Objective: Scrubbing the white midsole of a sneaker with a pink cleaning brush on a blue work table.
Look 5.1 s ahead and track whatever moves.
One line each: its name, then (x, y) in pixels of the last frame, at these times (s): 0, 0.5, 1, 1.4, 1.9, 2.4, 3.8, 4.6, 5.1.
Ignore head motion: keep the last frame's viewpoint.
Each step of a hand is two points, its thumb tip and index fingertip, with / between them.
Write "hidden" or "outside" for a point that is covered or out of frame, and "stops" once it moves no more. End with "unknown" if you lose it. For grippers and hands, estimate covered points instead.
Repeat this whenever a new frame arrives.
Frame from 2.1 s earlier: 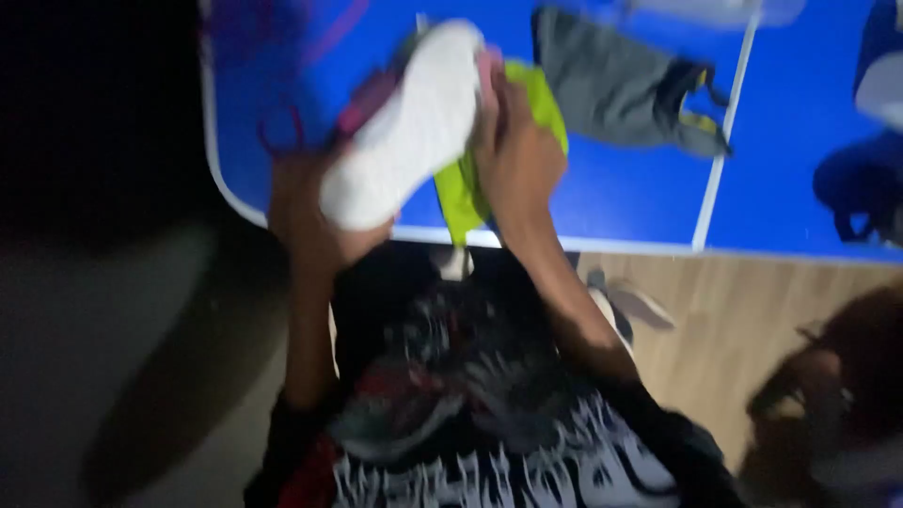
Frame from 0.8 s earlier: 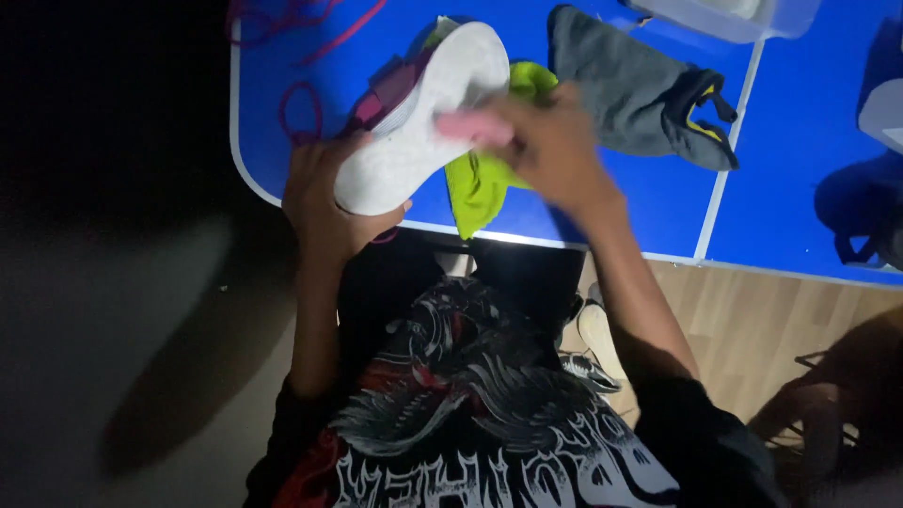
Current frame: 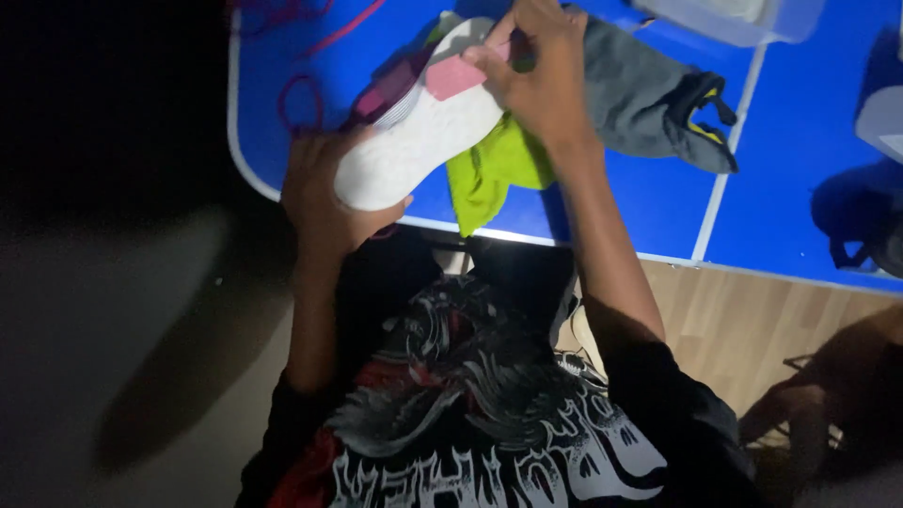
pink cleaning brush: (483, 62) (467, 112) (454, 130) (496, 115) (482, 105) (465, 69) (511, 51) (508, 47) (503, 66)
right hand: (460, 49)/(496, 57) (451, 76)/(489, 110) (424, 91)/(465, 117) (479, 70)/(497, 103) (470, 48)/(504, 94) (452, 32)/(481, 53) (524, 8)/(529, 30) (511, 2)/(519, 21) (495, 30)/(502, 38)

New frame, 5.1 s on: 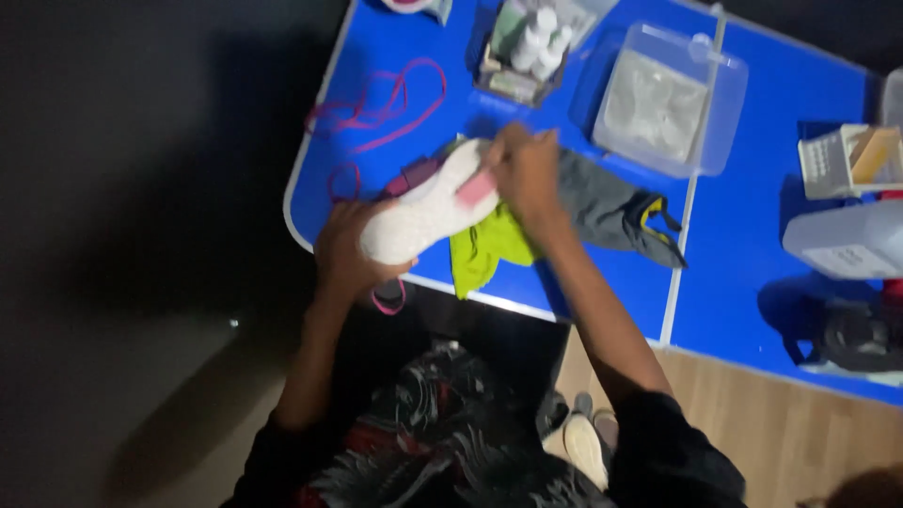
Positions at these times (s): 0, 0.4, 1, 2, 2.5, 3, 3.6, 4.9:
pink cleaning brush: (495, 175) (489, 184) (486, 226) (455, 230) (501, 210) (468, 225) (460, 230) (457, 222)
left hand: (413, 263)/(393, 201) (414, 263)/(395, 205) (413, 258)/(392, 201) (412, 255)/(392, 198) (417, 254)/(394, 197) (417, 258)/(396, 195) (428, 369)/(441, 353) (373, 312)/(385, 354)
right hand: (490, 151)/(495, 157) (477, 158)/(498, 177) (481, 228)/(481, 223) (451, 227)/(444, 220) (511, 191)/(502, 195) (504, 198)/(514, 174) (450, 222)/(477, 196) (458, 228)/(460, 226)

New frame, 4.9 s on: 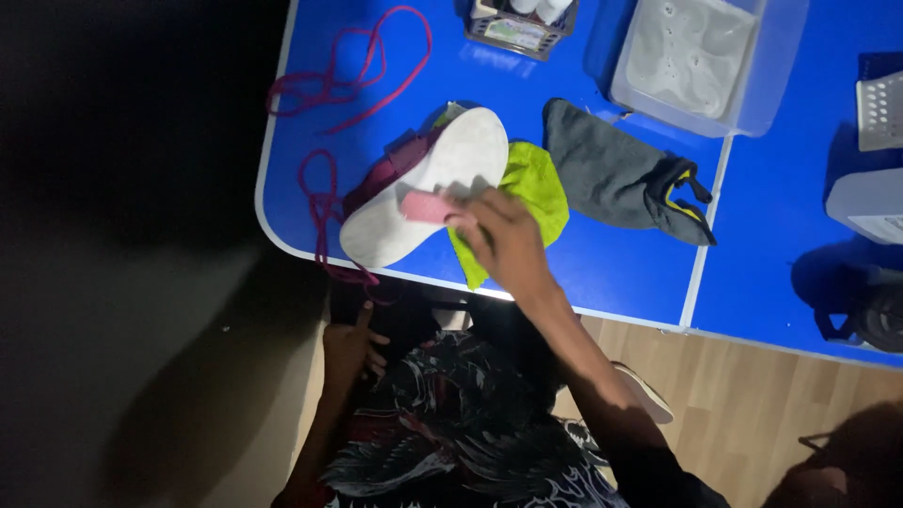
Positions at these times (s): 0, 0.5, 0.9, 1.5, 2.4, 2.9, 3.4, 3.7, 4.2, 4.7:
pink cleaning brush: (451, 213) (491, 169) (437, 221) (448, 212) (463, 204) (423, 242) (414, 272) (408, 265) (432, 247) (448, 239)
right hand: (452, 220)/(455, 217) (489, 181)/(497, 171) (423, 230)/(441, 226) (443, 220)/(458, 219) (462, 219)/(454, 208) (436, 268)/(426, 250) (421, 301)/(395, 310) (417, 310)/(401, 320) (440, 290)/(428, 313) (447, 285)/(439, 301)

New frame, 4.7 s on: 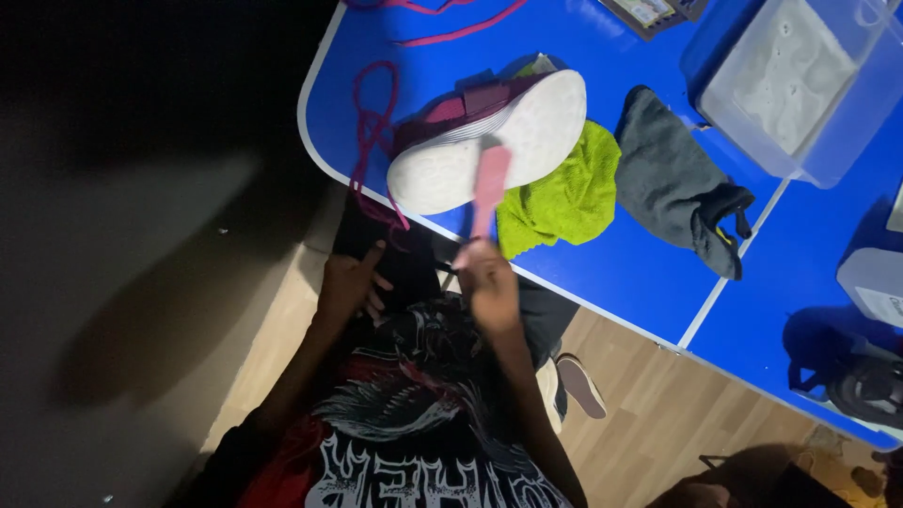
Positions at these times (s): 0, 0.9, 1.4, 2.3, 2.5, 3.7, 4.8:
pink cleaning brush: (484, 205) (480, 199) (463, 205) (498, 208) (511, 202) (558, 159) (553, 137)
right hand: (470, 251)/(457, 266) (469, 249)/(469, 282) (472, 258)/(458, 266) (477, 263)/(464, 279) (494, 249)/(481, 275) (611, 170)/(602, 180) (613, 116)/(622, 138)

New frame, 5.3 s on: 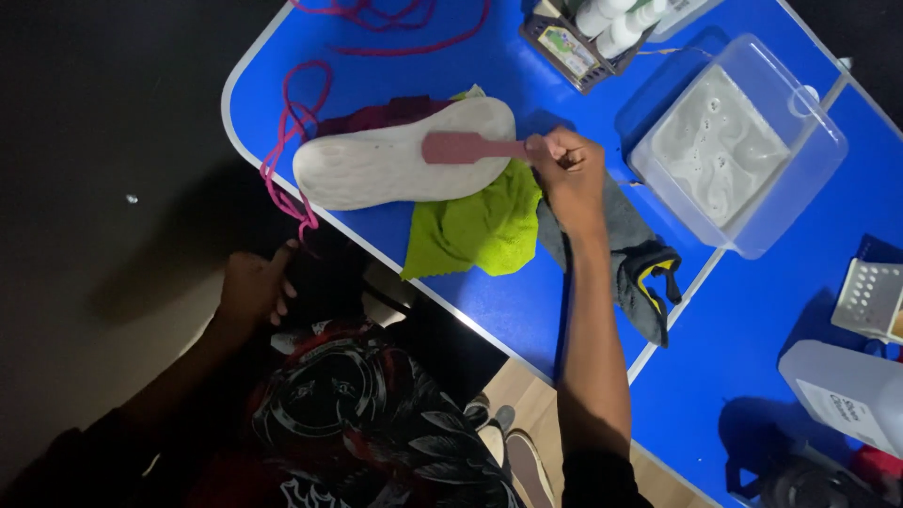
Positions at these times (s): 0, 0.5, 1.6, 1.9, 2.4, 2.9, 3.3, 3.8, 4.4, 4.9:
pink cleaning brush: (484, 148) (488, 149) (505, 148) (501, 146) (494, 154) (489, 168) (518, 151) (522, 160) (516, 175) (461, 192)
right hand: (533, 141)/(546, 176) (531, 149)/(530, 170) (547, 142)/(546, 159) (541, 145)/(540, 164) (535, 151)/(535, 166) (526, 151)/(537, 180) (553, 144)/(553, 158) (555, 152)/(557, 158) (562, 171)/(561, 178) (479, 246)/(473, 242)

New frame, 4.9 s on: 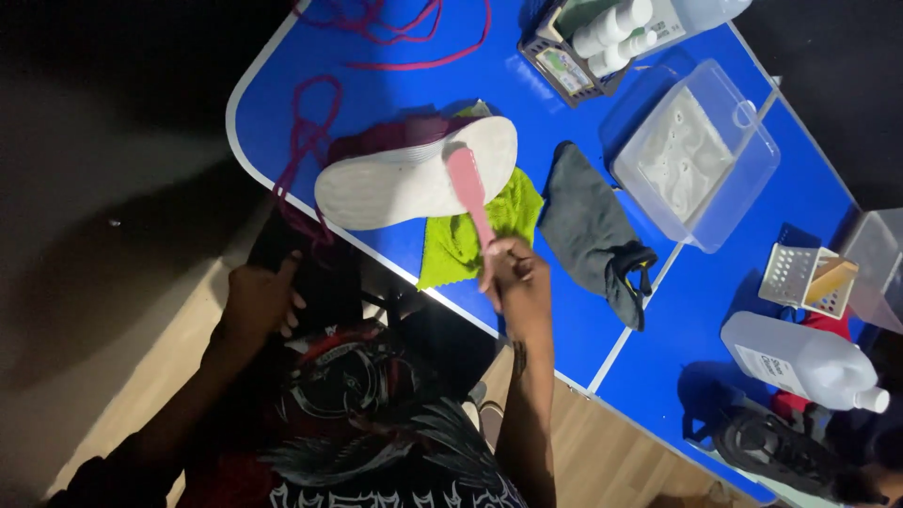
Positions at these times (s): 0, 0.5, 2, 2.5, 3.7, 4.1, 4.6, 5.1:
pink cleaning brush: (476, 203) (463, 212) (472, 209) (468, 211) (400, 240) (412, 221) (425, 207) (412, 211)
right hand: (493, 253)/(490, 251) (489, 253)/(483, 251) (464, 260)/(460, 269) (474, 274)/(470, 259) (410, 296)/(401, 298) (420, 268)/(399, 280) (432, 257)/(407, 269) (431, 246)/(424, 260)

